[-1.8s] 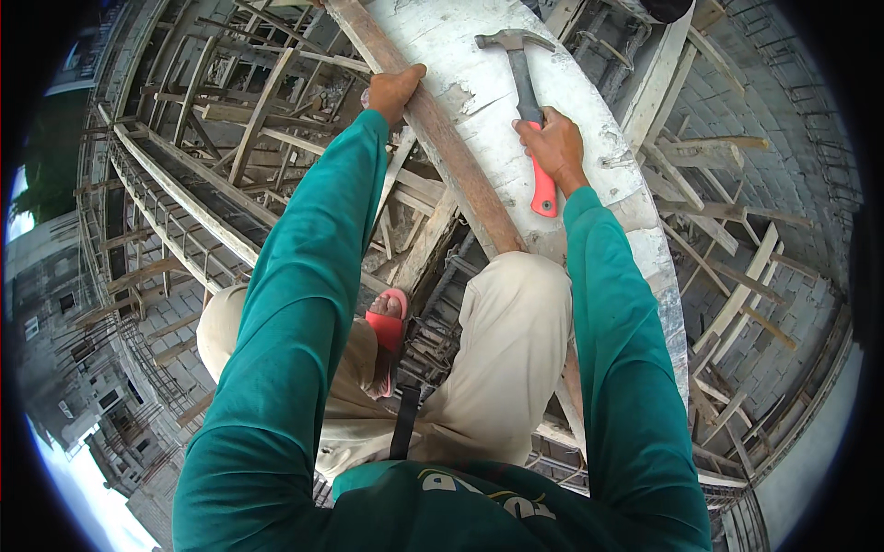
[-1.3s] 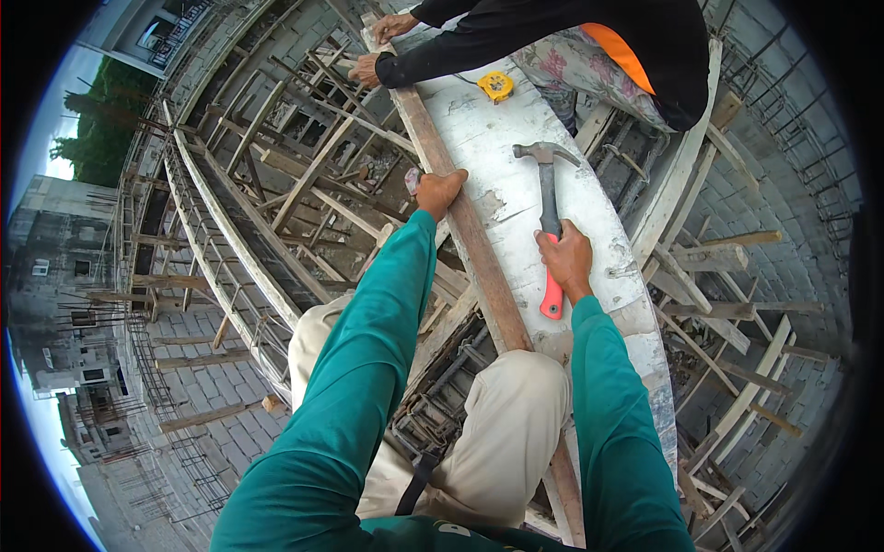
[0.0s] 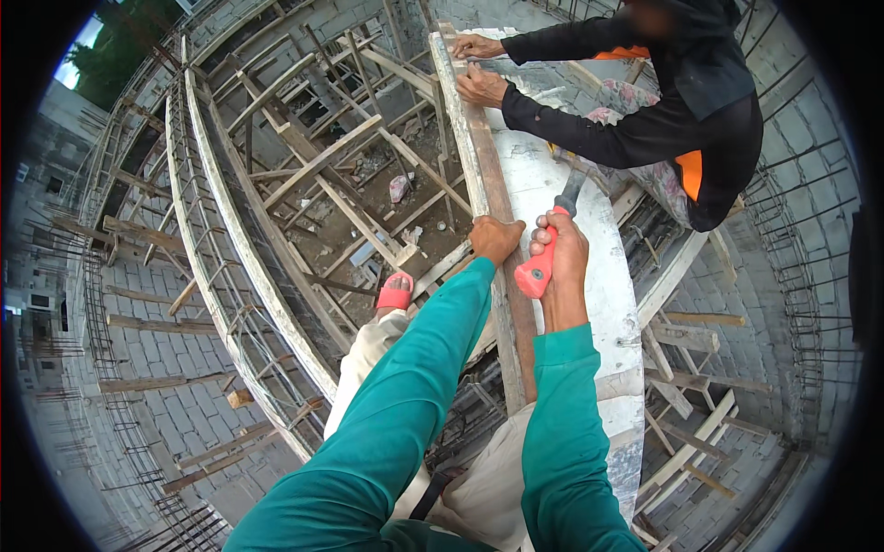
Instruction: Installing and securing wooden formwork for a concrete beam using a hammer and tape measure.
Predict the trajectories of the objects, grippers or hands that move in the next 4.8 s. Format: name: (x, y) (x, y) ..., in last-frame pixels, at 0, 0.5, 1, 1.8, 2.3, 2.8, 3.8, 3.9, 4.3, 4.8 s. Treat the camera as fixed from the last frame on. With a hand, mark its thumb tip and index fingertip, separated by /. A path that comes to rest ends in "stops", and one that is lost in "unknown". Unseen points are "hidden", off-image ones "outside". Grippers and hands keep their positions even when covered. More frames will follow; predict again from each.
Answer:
claw hammer with red handle: (561, 217) (559, 230) (554, 218) (570, 35) stops
right hand: (552, 214)/(549, 216) (553, 228)/(555, 226) (554, 217)/(553, 209) (595, 246)/(586, 233) (552, 452)/(580, 438) (559, 454)/(575, 438) (553, 453)/(575, 438) (554, 454)/(574, 439) (573, 452)/(578, 437) (567, 454)/(572, 438)

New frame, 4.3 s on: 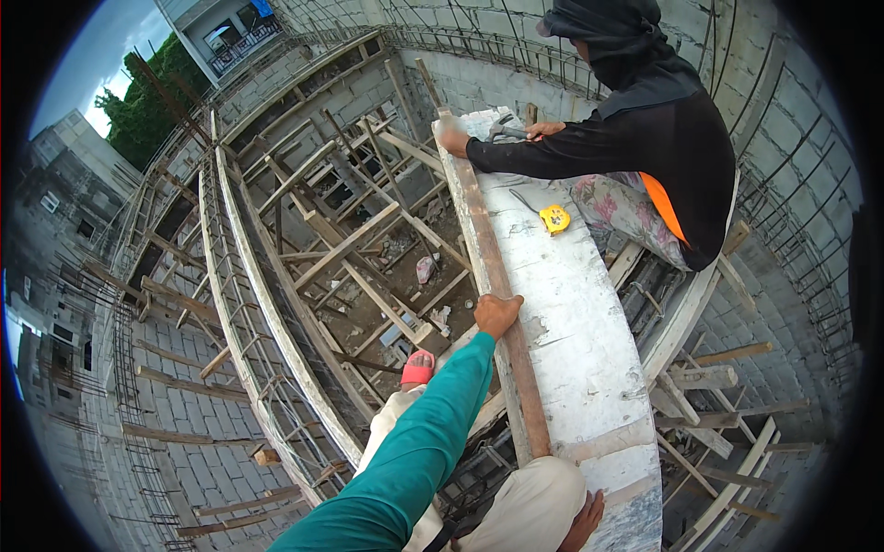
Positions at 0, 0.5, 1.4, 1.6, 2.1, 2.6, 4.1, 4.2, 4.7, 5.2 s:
left hand: (519, 299)/(492, 305) (518, 299)/(490, 305) (517, 297)/(491, 304) (519, 299)/(493, 305) (519, 296)/(492, 303) (512, 304)/(495, 303) (494, 227)/(475, 234) (494, 226)/(475, 234) (498, 227)/(475, 234) (494, 232)/(478, 240)
right hand: (592, 506)/(595, 491) (584, 509)/(588, 492) (565, 508)/(589, 494) (566, 508)/(590, 494) (594, 423)/(610, 438) (474, 270)/(494, 248) (485, 277)/(501, 254) stops

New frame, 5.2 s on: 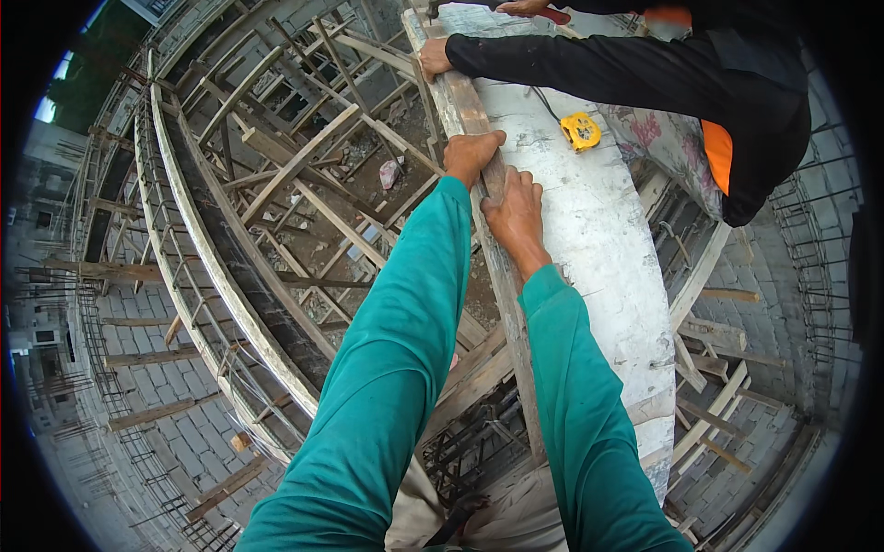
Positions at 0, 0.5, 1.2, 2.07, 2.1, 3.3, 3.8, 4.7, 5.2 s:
left hand: (496, 140)/(470, 149) (500, 135)/(467, 145) (496, 134)/(465, 144) (479, 125)/(463, 139) (470, 121)/(453, 137) (455, 112)/(441, 117) (455, 108)/(436, 116) (496, 130)/(486, 145) (496, 135)/(475, 146)
right hand: (489, 203)/(508, 173) (490, 201)/(510, 169) (487, 201)/(507, 171) (650, 342)/(672, 341) (646, 338)/(668, 337) (645, 343)/(664, 343) (652, 342)/(673, 342) stops

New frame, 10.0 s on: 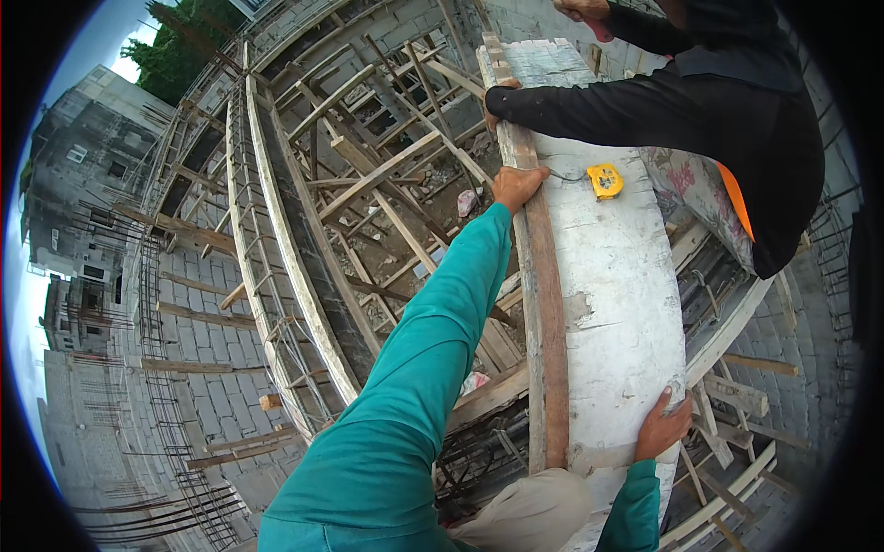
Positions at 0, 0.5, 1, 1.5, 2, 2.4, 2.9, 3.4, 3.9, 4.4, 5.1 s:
left hand: (546, 172)/(521, 178) (541, 173)/(515, 178) (545, 169)/(519, 175) (547, 169)/(519, 175) (547, 170)/(516, 175) (547, 170)/(517, 175) (547, 171)/(518, 176) (547, 166)/(517, 167) (518, 191)/(507, 205) (387, 415)/(377, 404) (364, 476)/(373, 473)
right hand: (670, 390)/(690, 392) (668, 392)/(688, 394) (669, 389)/(688, 392) (670, 390)/(691, 391) (672, 389)/(692, 392) (671, 387)/(691, 390) (669, 391)/(689, 393) (666, 391)/(687, 391) (676, 388)/(696, 393) (674, 381)/(696, 384) (664, 371)/(691, 376)

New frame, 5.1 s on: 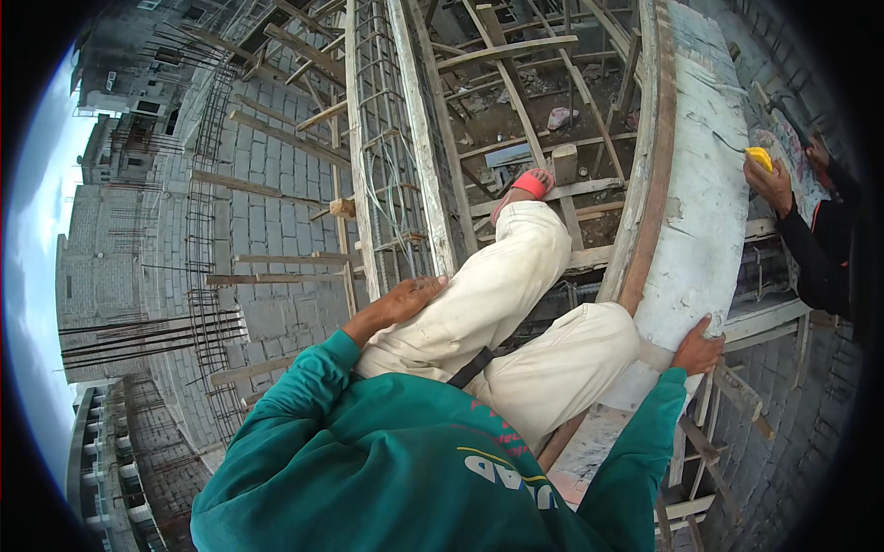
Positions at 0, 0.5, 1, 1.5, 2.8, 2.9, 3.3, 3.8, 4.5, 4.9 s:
left hand: (444, 278)/(440, 289) (393, 185)/(379, 194) (386, 200)/(410, 138) (349, 230)/(379, 191) (225, 356)/(235, 378) (229, 399)/(242, 393) (175, 245)/(197, 262) (174, 325)/(188, 338) (146, 216)/(153, 223) (161, 306)/(177, 301)
right hand: (708, 315)/(722, 336) (714, 316)/(733, 342) (712, 323)/(723, 347) (589, 299)/(610, 298) (520, 474)/(526, 461) (531, 468)/(540, 453) (476, 445)/(482, 446) (361, 421)/(403, 421) (270, 168)/(336, 207) (415, 357)/(455, 372)

